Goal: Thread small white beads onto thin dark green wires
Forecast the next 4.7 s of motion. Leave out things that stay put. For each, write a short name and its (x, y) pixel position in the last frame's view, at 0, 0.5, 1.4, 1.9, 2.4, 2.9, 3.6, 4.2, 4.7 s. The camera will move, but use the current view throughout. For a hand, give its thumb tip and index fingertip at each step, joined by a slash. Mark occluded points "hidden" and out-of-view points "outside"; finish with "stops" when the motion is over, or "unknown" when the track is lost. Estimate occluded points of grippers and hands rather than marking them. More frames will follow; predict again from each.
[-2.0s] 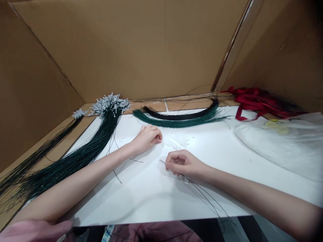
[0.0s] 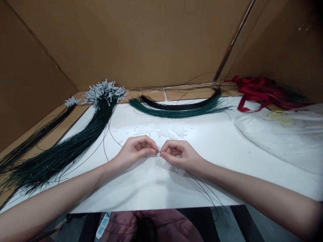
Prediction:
right hand: (161, 155)/(162, 158) (162, 157)/(163, 159) (162, 158)/(163, 160) (162, 159)/(163, 162) (163, 161)/(165, 163) stops

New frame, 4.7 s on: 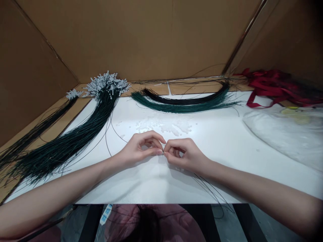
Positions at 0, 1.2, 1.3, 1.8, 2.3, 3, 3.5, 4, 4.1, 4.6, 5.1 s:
small white bead: hidden hidden hidden hidden hidden hidden hidden hidden (151, 128) (160, 145) (160, 146)
left hand: (164, 152)/(164, 144) (162, 150)/(163, 143) (162, 150)/(164, 144) (160, 149)/(161, 141) (151, 131)/(151, 127) (153, 130)/(153, 130) (153, 130)/(153, 130) (150, 127)/(149, 129) (150, 127)/(149, 129) (160, 146)/(158, 138) (160, 147)/(159, 139)

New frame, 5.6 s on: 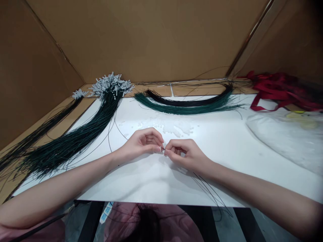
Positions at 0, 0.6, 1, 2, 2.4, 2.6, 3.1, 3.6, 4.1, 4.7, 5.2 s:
left hand: (162, 150)/(161, 144) (162, 150)/(161, 142) (162, 150)/(161, 143) (162, 150)/(161, 144) (162, 150)/(161, 144) (162, 150)/(161, 144) (163, 151)/(162, 146) (164, 151)/(163, 147) (164, 152)/(163, 149) stops

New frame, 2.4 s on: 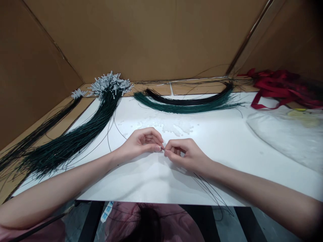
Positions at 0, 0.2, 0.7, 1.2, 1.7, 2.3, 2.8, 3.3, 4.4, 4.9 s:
left hand: (162, 149)/(160, 143) (162, 149)/(160, 143) (163, 150)/(161, 145) (163, 151)/(162, 146) (164, 151)/(162, 148) (164, 151)/(163, 149) stops

